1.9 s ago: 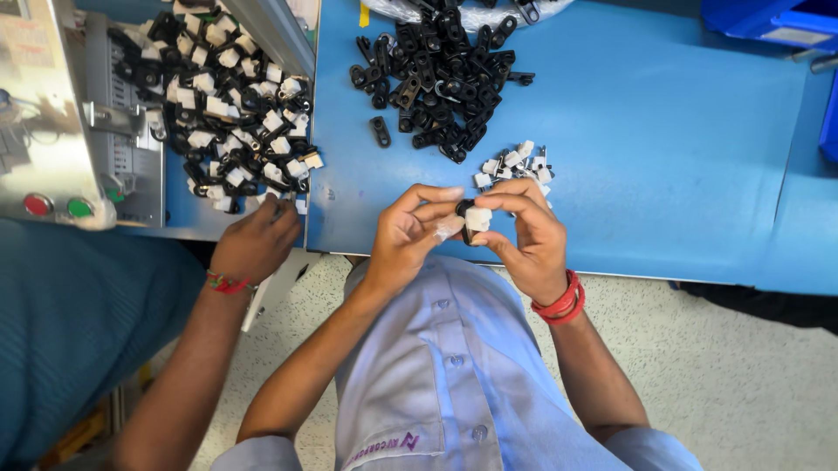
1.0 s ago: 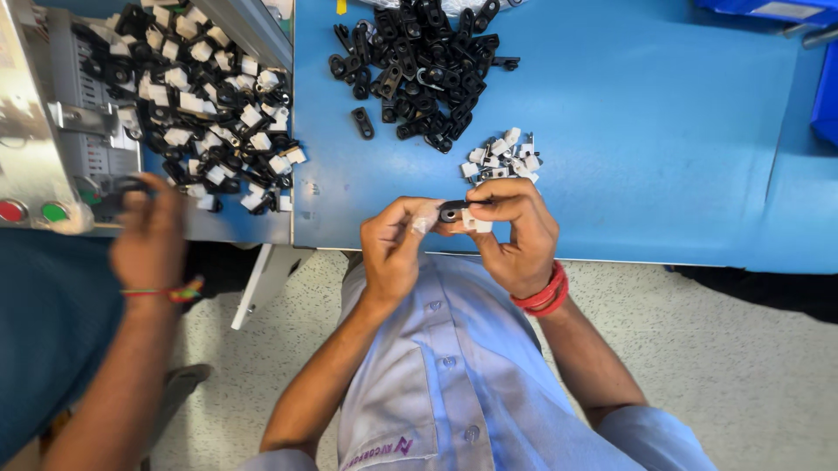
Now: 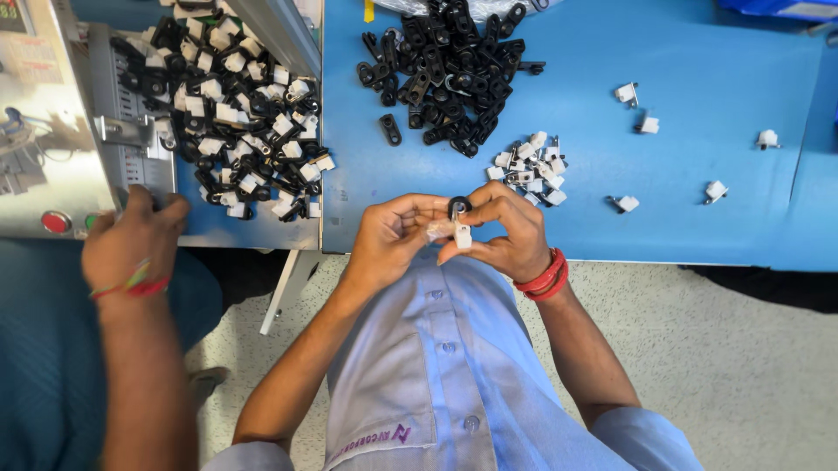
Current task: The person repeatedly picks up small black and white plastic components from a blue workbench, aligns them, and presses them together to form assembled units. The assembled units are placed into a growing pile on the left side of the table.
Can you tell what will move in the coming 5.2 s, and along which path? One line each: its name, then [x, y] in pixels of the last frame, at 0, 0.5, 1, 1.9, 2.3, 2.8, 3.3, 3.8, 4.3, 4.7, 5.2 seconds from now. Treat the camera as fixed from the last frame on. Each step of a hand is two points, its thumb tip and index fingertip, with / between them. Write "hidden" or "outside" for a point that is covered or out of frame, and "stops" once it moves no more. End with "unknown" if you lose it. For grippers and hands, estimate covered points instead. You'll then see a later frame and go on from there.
white block with metal tab: [463, 235] [467, 232] [480, 224] [363, 160] hidden hidden hidden hidden hidden hidden hidden
black plastic link: [390, 130] [390, 130] [390, 130] [390, 130] [390, 130] [433, 161] [475, 197] [476, 242] [488, 210] [482, 252] [486, 211]
white block with metal tab: hidden hidden hidden hidden hidden [492, 184] [494, 186] [503, 235] [499, 209] [492, 238] [498, 213]
left hand: [446, 221]/[455, 201] [455, 195]/[456, 201] [444, 204]/[449, 203] [361, 164]/[372, 143] [290, 118]/[278, 86] [438, 172]/[433, 146] [464, 202]/[467, 174] [474, 213]/[483, 232] [481, 227]/[471, 214] [469, 228]/[458, 229] [480, 229]/[467, 214]
right hand: [442, 260]/[471, 218] [448, 250]/[474, 216] [469, 251]/[479, 203] [484, 209]/[493, 175] [501, 202]/[505, 179] [500, 188]/[496, 170] [498, 191]/[497, 171] [513, 235]/[513, 235] [508, 213]/[509, 189] [509, 230]/[501, 226] [503, 222]/[503, 192]

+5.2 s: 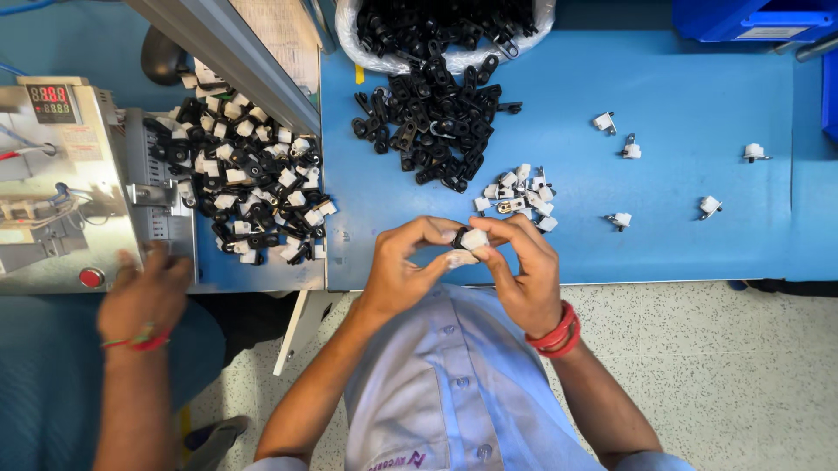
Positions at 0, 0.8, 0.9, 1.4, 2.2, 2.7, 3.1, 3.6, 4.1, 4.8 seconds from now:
black plastic link: [461, 238] [465, 248] [464, 245] [457, 232] [458, 216] [489, 218] [517, 221] [481, 235] [465, 241] [473, 251]
white block with metal tab: [474, 239] [482, 249] [483, 250] [476, 243] [469, 222] [491, 231] [525, 233] [501, 254] [476, 267] [481, 283]
left hand: [460, 255]/[446, 242] [456, 255]/[467, 250] [461, 259]/[469, 253] [445, 229]/[449, 232] [441, 218]/[443, 211] [459, 232]/[462, 233] [466, 261]/[477, 262] [465, 250]/[467, 243] [448, 240]/[454, 240] [459, 267]/[469, 247]
right hand: [478, 247]/[475, 219] [476, 254]/[493, 237] [475, 260]/[494, 238] [465, 250]/[478, 227] [462, 229]/[475, 210] [480, 232]/[507, 222] [515, 232]/[547, 224] [483, 258]/[514, 246] [462, 280]/[482, 249] [461, 299]/[486, 262]

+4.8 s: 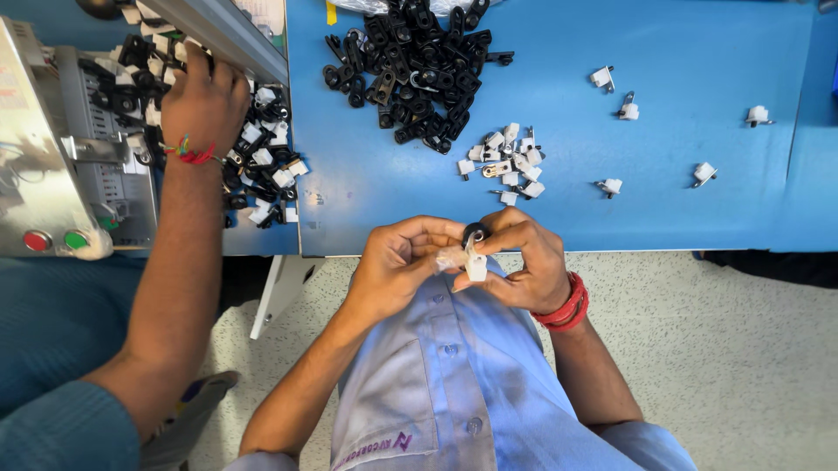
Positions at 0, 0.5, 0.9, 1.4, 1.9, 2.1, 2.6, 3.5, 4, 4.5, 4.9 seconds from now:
black plastic link: [473, 238] [466, 226] [490, 213] [503, 225] [509, 230] [519, 226] [455, 193] hidden hidden hidden hidden
white block with metal tab: [477, 267] [470, 250] [491, 231] [496, 244] [501, 252] [514, 245] [463, 211] hidden hidden hidden hidden
white block with metal tab: [703, 173] [703, 173] [703, 173] [703, 173] [703, 173] [703, 173] [703, 173] [815, 127] hidden hidden hidden
left hand: [454, 251]/[465, 229] [452, 256]/[456, 219] [438, 230]/[453, 204] [463, 247]/[472, 226] [458, 239]/[471, 234] [469, 249]/[483, 233] [446, 202]/[453, 172] [407, 190]/[412, 171] [459, 233]/[464, 214] [482, 170]/[468, 142] [489, 140]/[478, 130]
right hand: [456, 283]/[483, 246] [451, 273]/[480, 228] [459, 254]/[506, 218] [478, 243]/[518, 238] [482, 251]/[524, 244] [486, 250]/[535, 237] [481, 234]/[488, 206] [744, 126]/[736, 110] [653, 116]/[696, 91] [551, 161]/[540, 147] [522, 163]/[524, 140]

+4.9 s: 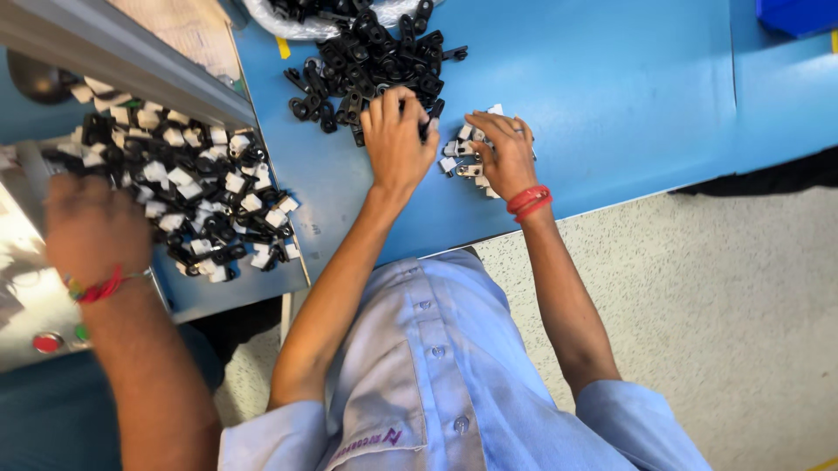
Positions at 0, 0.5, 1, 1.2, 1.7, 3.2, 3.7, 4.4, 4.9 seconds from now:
black plastic link: hidden [430, 180] [456, 266] [473, 283] [459, 245] [490, 255] [493, 241] [445, 242] hidden
white block with metal tab: hidden [446, 178] [471, 256] [469, 271] [472, 247] [501, 273] [508, 261] [456, 241] hidden
white block with metal tab: hidden hidden hidden hidden hidden [482, 202] [482, 202] [482, 202] [473, 171]
left hand: [434, 126]/[420, 118] [425, 198]/[423, 161] [441, 252]/[451, 247] [456, 283]/[445, 275] [453, 264]/[449, 241] [470, 242]/[473, 249] [472, 251]/[480, 231] [432, 244]/[436, 224] [277, 175]/[238, 147]
right hand: [471, 141]/[467, 118] [448, 184]/[453, 166] [478, 249]/[469, 247] [477, 265]/[464, 261] [470, 258]/[468, 231] [489, 300]/[505, 262] [491, 290]/[511, 249] [460, 261]/[458, 213] [462, 163]/[459, 151]

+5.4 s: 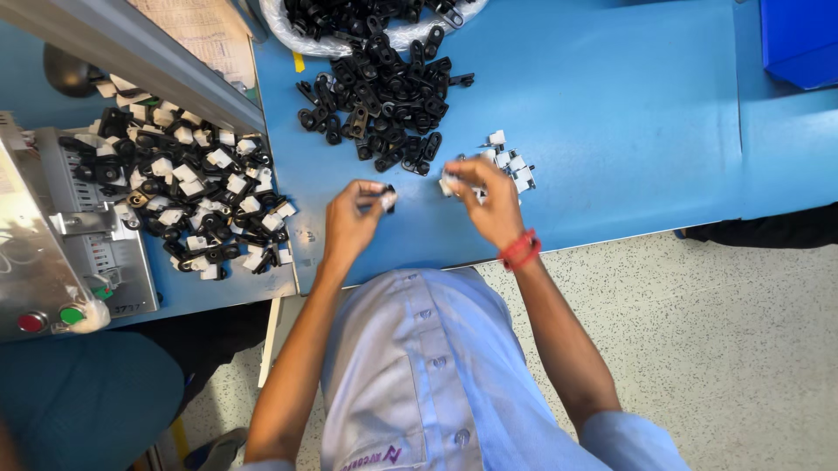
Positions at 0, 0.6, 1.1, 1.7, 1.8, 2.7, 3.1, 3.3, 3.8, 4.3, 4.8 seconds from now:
black plastic link: [389, 199] [344, 232] [376, 238] [415, 292] [419, 285] [432, 249] [443, 251] [447, 255] [435, 243] [424, 260] [429, 255]
white block with metal tab: [448, 184] [383, 267] [406, 251] [429, 295] [434, 288] [443, 259] [451, 257] [457, 263] [446, 258] [427, 290] [429, 281]
left hand: [392, 199]/[379, 190] [336, 245]/[322, 230] [356, 257]/[353, 236] [411, 262]/[437, 279] [404, 260]/[433, 277] [421, 267]/[417, 238] [423, 261]/[427, 256] [413, 267]/[421, 262] [402, 253]/[414, 251] [404, 263]/[408, 256] [396, 270]/[407, 257]
right hand: [451, 184]/[447, 168] [415, 266]/[394, 249] [408, 264]/[415, 241] [445, 291]/[432, 290] [450, 287]/[439, 282] [444, 277]/[444, 240] [441, 274]/[469, 254] [443, 278]/[476, 253] [427, 263]/[454, 245] [415, 311]/[428, 275] [419, 304]/[429, 266]

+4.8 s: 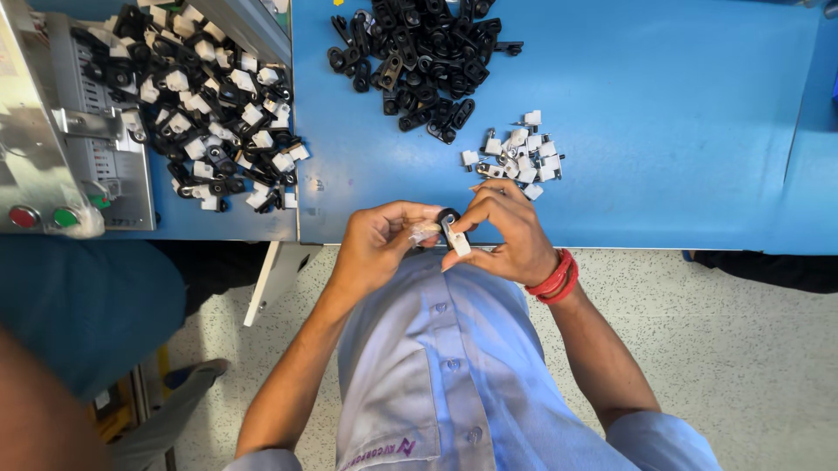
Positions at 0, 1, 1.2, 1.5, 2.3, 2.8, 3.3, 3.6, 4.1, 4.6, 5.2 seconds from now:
black plastic link: hidden hidden hidden hidden [490, 109] [514, 120] [468, 174] [450, 179] [453, 206] [469, 239] [493, 221]
white block with metal tab: [469, 157] [469, 157] [534, 152] [524, 181] [591, 172] [619, 163] [528, 175] [487, 179] [512, 214] [520, 239] [555, 220]
left hand: [424, 227]/[438, 214] [244, 102]/[211, 65] [282, 85]/[235, 53] [501, 128]/[499, 96] [495, 124]/[486, 107] [499, 142]/[494, 133] [465, 167]/[461, 145] [441, 163]/[450, 148] [451, 190]/[475, 209] [455, 212]/[467, 217] [467, 229]/[460, 204]
right hand: [445, 265]/[462, 227] [500, 170]/[513, 145] [502, 160]/[501, 142] [493, 186]/[487, 166] [525, 179]/[542, 159] [539, 173]/[554, 158] [481, 182]/[493, 165] [462, 186]/[473, 170] [487, 209]/[480, 192] [497, 225]/[481, 221] [506, 215]/[501, 191]

